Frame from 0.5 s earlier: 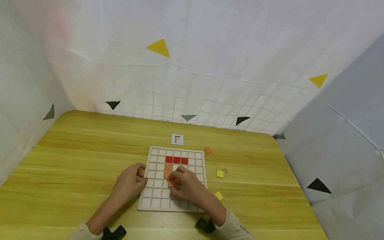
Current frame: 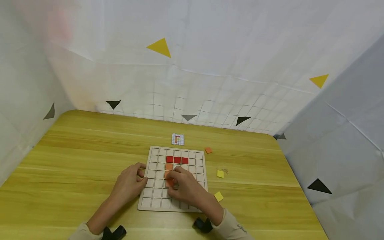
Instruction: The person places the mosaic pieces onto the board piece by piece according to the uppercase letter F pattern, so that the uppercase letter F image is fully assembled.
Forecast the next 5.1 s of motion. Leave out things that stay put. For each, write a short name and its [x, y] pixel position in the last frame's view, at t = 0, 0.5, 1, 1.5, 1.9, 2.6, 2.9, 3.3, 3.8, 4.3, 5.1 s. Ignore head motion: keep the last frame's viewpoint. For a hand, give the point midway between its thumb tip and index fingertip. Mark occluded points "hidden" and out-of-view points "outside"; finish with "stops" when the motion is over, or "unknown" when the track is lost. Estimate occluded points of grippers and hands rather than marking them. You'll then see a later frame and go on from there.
right hand: [171, 185] [170, 184] [169, 185] [177, 180] [190, 171] [203, 160] [207, 157] [210, 154] [211, 151] [209, 151] [212, 154]

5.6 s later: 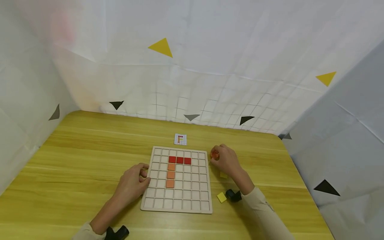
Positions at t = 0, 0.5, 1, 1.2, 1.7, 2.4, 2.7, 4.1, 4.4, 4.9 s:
orange square tile: [215, 155] [212, 158] [205, 162] [204, 164] [200, 168] [195, 172] [193, 175] [178, 186] [175, 189] [172, 192]
right hand: [216, 157] [213, 159] [207, 165] [205, 165] [201, 170] [196, 174] [195, 176] [179, 190] [176, 192] [173, 195]

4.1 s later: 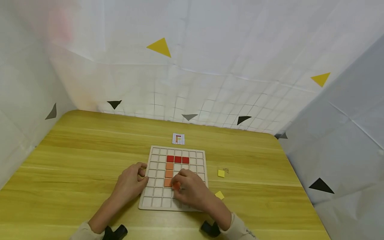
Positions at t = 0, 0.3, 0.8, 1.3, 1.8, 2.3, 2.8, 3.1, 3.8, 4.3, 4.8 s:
orange square tile: [176, 185] [174, 188] [170, 191] stops
right hand: [177, 188] [174, 191] [171, 194] [170, 195] [170, 197] [171, 194] [186, 182] [194, 179] [206, 176] [215, 172] [222, 175]

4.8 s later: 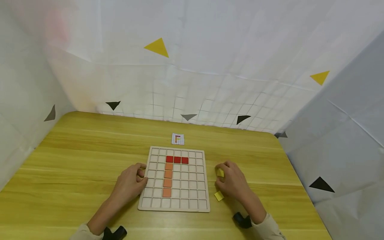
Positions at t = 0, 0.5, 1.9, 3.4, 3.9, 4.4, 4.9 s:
yellow square tile: [220, 173] [220, 173] [216, 173] [205, 172] [202, 172] [199, 172] [195, 173]
right hand: [221, 174] [222, 174] [217, 174] [205, 173] [202, 174] [200, 174] [196, 174]

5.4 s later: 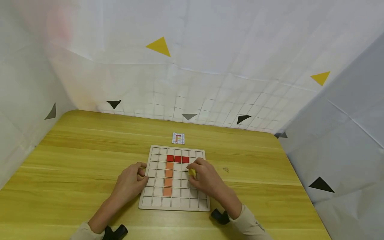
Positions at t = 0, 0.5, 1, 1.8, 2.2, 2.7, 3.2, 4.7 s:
yellow square tile: [192, 172] [187, 172] [181, 172] [178, 173] stops
right hand: [193, 173] [188, 173] [183, 174] [179, 175] [179, 175] [183, 174] [188, 174] [206, 179]

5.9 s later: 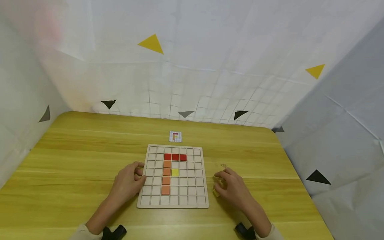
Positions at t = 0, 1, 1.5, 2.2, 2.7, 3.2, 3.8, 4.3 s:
yellow square tile: [216, 193] [218, 191] [218, 190] [220, 189] [218, 186] [214, 184] [209, 182] [204, 180]
right hand: [219, 181] [220, 192] [221, 192] [223, 191] [220, 187] [217, 186] [211, 183] [206, 181]

